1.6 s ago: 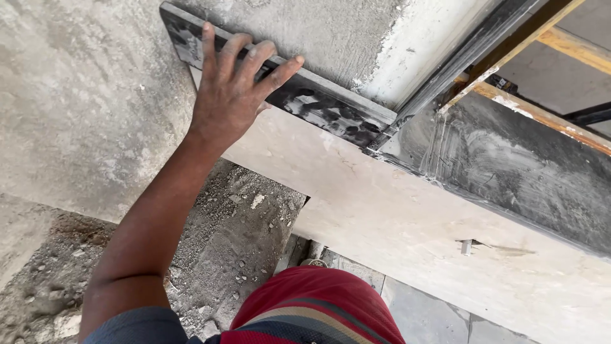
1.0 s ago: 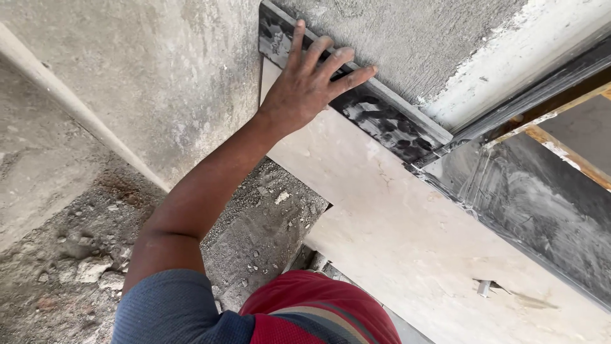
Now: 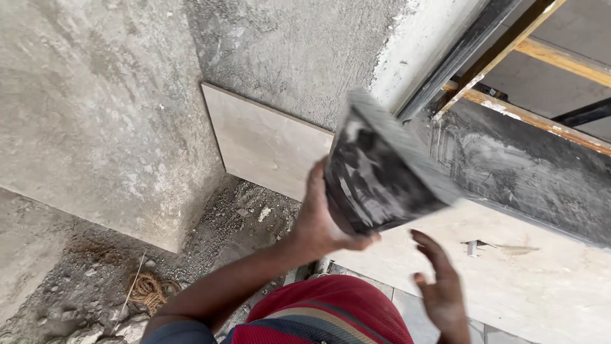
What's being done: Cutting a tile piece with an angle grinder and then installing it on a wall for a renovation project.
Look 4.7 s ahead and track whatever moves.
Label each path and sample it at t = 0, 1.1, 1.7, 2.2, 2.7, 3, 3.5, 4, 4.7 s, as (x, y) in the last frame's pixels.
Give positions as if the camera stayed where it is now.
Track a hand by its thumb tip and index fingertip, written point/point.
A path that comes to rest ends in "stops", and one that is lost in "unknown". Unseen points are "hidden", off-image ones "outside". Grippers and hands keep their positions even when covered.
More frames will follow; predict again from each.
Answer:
black stone tile strip: (380, 172) (301, 124) (287, 110) (286, 106) (282, 101) stops
left hand: (375, 238)/(333, 156) (307, 115)/(306, 111) (291, 98)/(287, 96) (285, 90)/(284, 96) (288, 84)/(280, 96) (291, 77)/(276, 93) (296, 75)/(279, 89) (298, 76)/(280, 91) (296, 75)/(288, 90)
right hand: (386, 277)/(402, 233) (387, 168)/(403, 153) (365, 151)/(383, 136) (381, 141)/(393, 129) (384, 137)/(389, 135) (381, 137)/(388, 134) (354, 160)/(420, 116) (350, 160)/(409, 121) (350, 161)/(404, 127)

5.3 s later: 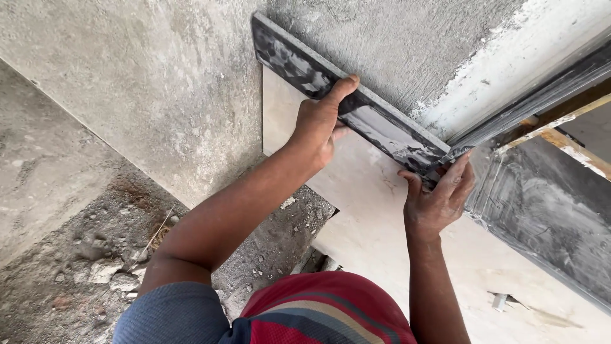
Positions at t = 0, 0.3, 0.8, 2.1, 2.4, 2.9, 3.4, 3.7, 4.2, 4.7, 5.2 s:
black stone tile strip: (346, 103) (342, 97) (347, 95) (372, 137) (359, 118) (350, 103) (342, 91) stops
left hand: (355, 81)/(352, 89) (357, 80)/(349, 90) (363, 72)/(348, 82) (358, 127)/(400, 127) (342, 106)/(387, 108) (334, 90)/(374, 93) (325, 84)/(369, 81) (327, 87)/(370, 84) (330, 90)/(371, 85) (328, 85)/(369, 87) (323, 82)/(369, 89)
right hand: (394, 171)/(468, 153) (397, 171)/(470, 151) (409, 174)/(463, 150) (451, 254)/(487, 221) (419, 228)/(457, 194) (410, 209)/(443, 176) (407, 189)/(441, 160) (410, 191)/(439, 157) (406, 194)/(437, 158) (431, 201)/(448, 175) (429, 196)/(441, 177)

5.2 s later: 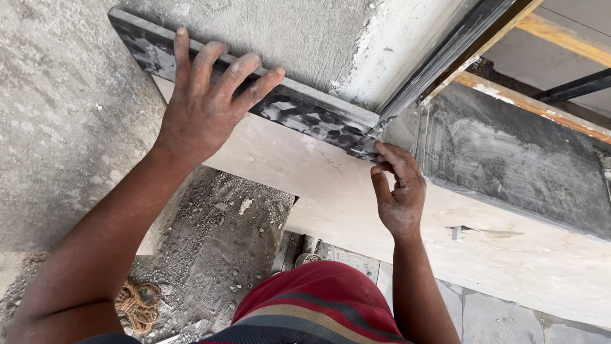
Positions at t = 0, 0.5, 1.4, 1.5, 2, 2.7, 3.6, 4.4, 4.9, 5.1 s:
black stone tile strip: (246, 86) (248, 87) (227, 112) (246, 136) (340, 269) (326, 317) outside outside outside outside
left hand: (226, 80)/(277, 77) (260, 110)/(278, 82) (267, 130)/(258, 113) (286, 158)/(276, 137) (342, 266)/(333, 245) (337, 296)/(319, 295) outside outside outside outside
right hand: (372, 168)/(377, 147) (399, 197)/(398, 184) (468, 292)/(467, 280) (467, 295)/(465, 282) outside outside outside outside outside outside

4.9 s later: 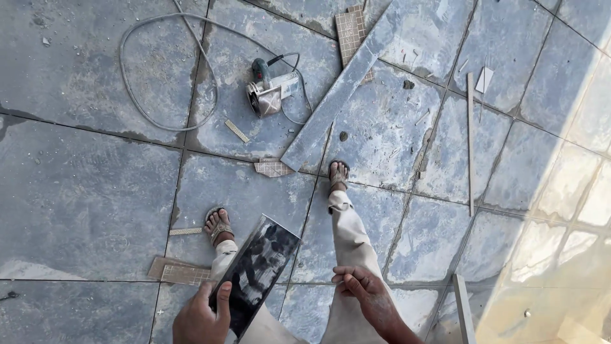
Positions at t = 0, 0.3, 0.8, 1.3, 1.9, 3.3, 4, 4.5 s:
black stone tile strip: (243, 291) (295, 245) (303, 182) (297, 174) (291, 169) stops
handheld electric tile cutter (grinder): (268, 91) (268, 91) (268, 91) (269, 69) (294, 94) (303, 113) stops
left hand: (223, 285)/(209, 287) (284, 234)/(271, 240) (296, 171)/(293, 180) (294, 166)/(287, 172) (289, 157)/(280, 163) (286, 152)/(284, 163) stops
right hand: (346, 273)/(333, 272) (380, 177)/(370, 181) (353, 78)/(349, 69) (255, 43)/(255, 41) (290, 73)/(293, 90) (314, 114)/(309, 113) stops

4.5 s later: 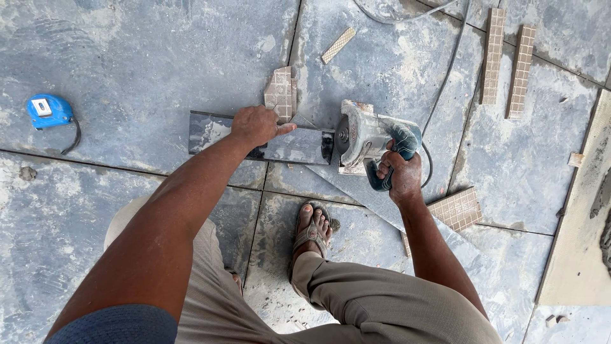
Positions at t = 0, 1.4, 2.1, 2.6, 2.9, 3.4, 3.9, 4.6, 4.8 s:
handheld electric tile cutter (grinder): (376, 141) (373, 145) (370, 153) (373, 147) (372, 147) (372, 142) (372, 136) (371, 140) (371, 141)
right hand: (387, 155)/(388, 146) (385, 160)/(387, 150) (383, 167)/(383, 157) (387, 160)/(387, 151) (386, 160)/(387, 150) (384, 157)/(386, 146) (383, 152)/(385, 142) (384, 155)/(386, 145) (384, 157)/(385, 147)

